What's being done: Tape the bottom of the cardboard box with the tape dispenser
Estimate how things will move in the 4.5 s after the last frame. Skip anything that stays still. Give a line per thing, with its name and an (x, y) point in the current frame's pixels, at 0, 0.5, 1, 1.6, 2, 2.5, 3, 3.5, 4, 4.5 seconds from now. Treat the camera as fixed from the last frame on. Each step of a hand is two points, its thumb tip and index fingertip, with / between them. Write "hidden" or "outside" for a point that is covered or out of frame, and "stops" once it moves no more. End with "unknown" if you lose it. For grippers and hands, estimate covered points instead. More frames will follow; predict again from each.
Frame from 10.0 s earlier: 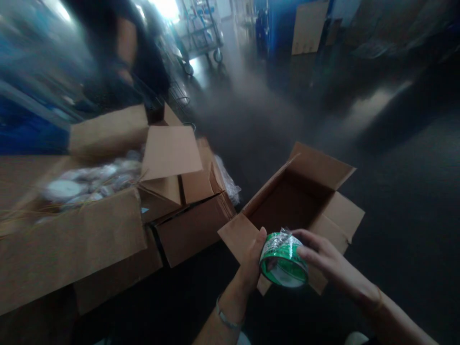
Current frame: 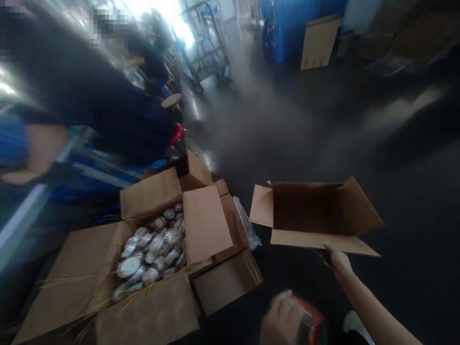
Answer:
empty brown cardboard box: hidden (310, 230) (310, 230) (310, 230) (310, 230) (320, 227) (327, 226) stops
orange tape dispenser: (308, 322) (318, 280) (331, 291) (337, 300) (305, 306) (310, 268) (310, 269) (308, 266) (313, 262) (318, 264)
left hand: (301, 318)/(305, 312) (317, 278)/(319, 277) (317, 279)/(320, 276) (282, 279)/(270, 251) (274, 259)/(256, 236) (281, 248)/(278, 241) (291, 257)/(290, 247) (280, 251)/(285, 248) (284, 250)/(290, 248) (294, 259)/(299, 257)

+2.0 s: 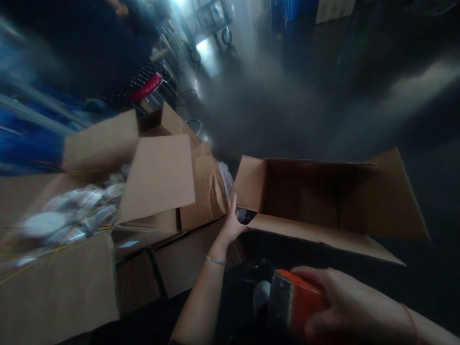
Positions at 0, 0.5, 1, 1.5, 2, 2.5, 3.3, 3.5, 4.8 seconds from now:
empty brown cardboard box: (316, 198) (332, 189) (344, 187) (341, 186) (343, 186) (345, 187) (340, 188) (333, 191) (298, 191)
orange tape dispenser: (298, 305) (313, 242) (312, 245) (310, 239) (317, 234) (326, 238) (373, 240) (419, 250) outside
left hand: (257, 230)/(235, 199) (268, 210)/(264, 204) (282, 223)/(282, 211) (267, 218)/(275, 214) (273, 214)/(282, 213) (286, 228)/(295, 226) (294, 228)/(292, 231) (284, 224)/(284, 226) (253, 214)/(256, 211)
right hand: (318, 343)/(290, 283) (306, 260)/(299, 234) (305, 262)/(297, 237) (300, 254)/(297, 230) (304, 248)/(305, 226) (313, 252)/(314, 230) (368, 257)/(358, 232) (403, 263)/(392, 238) outside

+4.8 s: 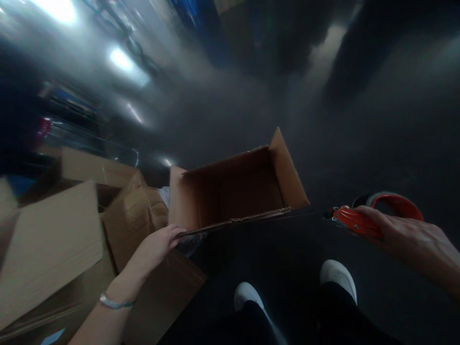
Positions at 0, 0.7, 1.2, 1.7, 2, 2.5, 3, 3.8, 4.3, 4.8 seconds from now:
empty brown cardboard box: (234, 190) (233, 187) (235, 192) (232, 199) (223, 204) (214, 214) (216, 212) (215, 192) (222, 187) (222, 193)
orange tape dispenser: (374, 217) (379, 211) (379, 205) (340, 209) (309, 209) (309, 184) (301, 185) (300, 201) (301, 192) (304, 201)
left hand: (182, 239)/(189, 232) (322, 204)/(295, 195) (292, 237)/(293, 207) (269, 242)/(277, 241) (238, 265)/(247, 265) (237, 279)/(235, 253) (226, 276)/(235, 251) (183, 257)/(199, 250) (266, 228)/(258, 189) (248, 240)/(259, 226)
right hand: (369, 229)/(362, 208) (372, 226)/(364, 203) (369, 218)/(360, 198) (344, 224)/(327, 206) (318, 223)/(300, 206) (311, 198)/(298, 183) (304, 198)/(291, 183) (306, 217)/(290, 200) (300, 208)/(289, 191) (307, 217)/(292, 200)

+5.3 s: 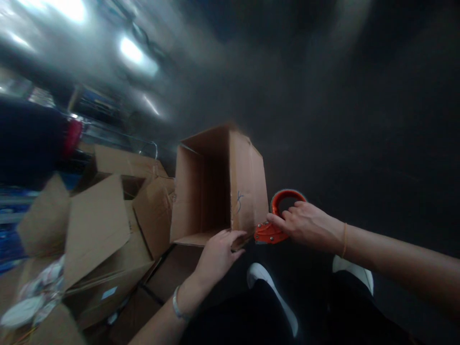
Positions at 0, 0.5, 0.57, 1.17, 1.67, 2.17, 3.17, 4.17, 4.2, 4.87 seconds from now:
empty brown cardboard box: (219, 188) (217, 189) (216, 189) (222, 188) (227, 190) (226, 189) (222, 196) (228, 188) (228, 188) (232, 199)
orange tape dispenser: (281, 218) (281, 206) (279, 204) (276, 216) (292, 193) (297, 197) (336, 179) (339, 172) (339, 172) (320, 194)
left hand: (240, 250)/(244, 231) (240, 243)/(244, 215) (244, 244)/(240, 213) (249, 249)/(248, 247) (214, 263)/(221, 265) (226, 249)/(229, 232) (204, 250)/(206, 247) (278, 204)/(279, 197) (279, 205)/(280, 199) (273, 244)/(277, 231)
right hand: (283, 226)/(270, 218) (284, 217)/(272, 206) (282, 216)/(271, 205) (285, 225)/(267, 212) (298, 209)/(285, 187) (305, 206)/(287, 193) (336, 194)/(322, 171) (337, 187)/(327, 164) (337, 187)/(326, 165) (324, 207)/(306, 185)

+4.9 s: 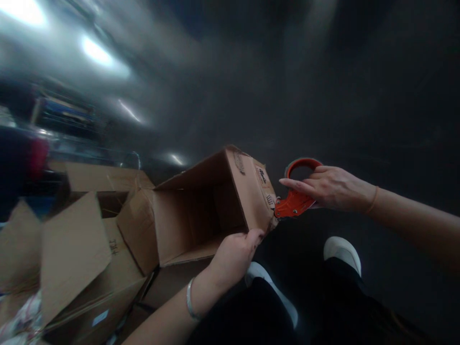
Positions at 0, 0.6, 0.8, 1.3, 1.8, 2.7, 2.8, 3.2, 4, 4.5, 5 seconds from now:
empty brown cardboard box: (214, 206) (215, 190) (234, 157) (254, 141) (230, 151) (229, 152) (231, 155) (229, 158) (223, 171) (225, 168) (233, 182)
orange tape dispenser: (298, 191) (303, 180) (297, 192) (301, 194) (341, 187) (338, 162) (340, 161) (326, 187) (293, 176) (295, 177) (345, 142)
left hand: (259, 247)/(262, 232) (262, 208)/(250, 181) (253, 212)/(257, 185) (258, 207)/(258, 198) (226, 215)/(227, 209) (245, 219)/(247, 190) (268, 204)/(263, 181) (259, 205)/(257, 209) (240, 240)/(241, 239) (264, 219)/(251, 228) (268, 244)/(258, 245)
right hand: (305, 204)/(284, 184) (307, 191)/(288, 181) (303, 202)/(286, 192) (302, 206)/(288, 193) (334, 201)/(328, 181) (327, 180)/(325, 158) (328, 179)/(326, 157) (324, 199)/(311, 184) (293, 192)/(282, 174) (286, 191)/(283, 172) (328, 150)/(349, 131)

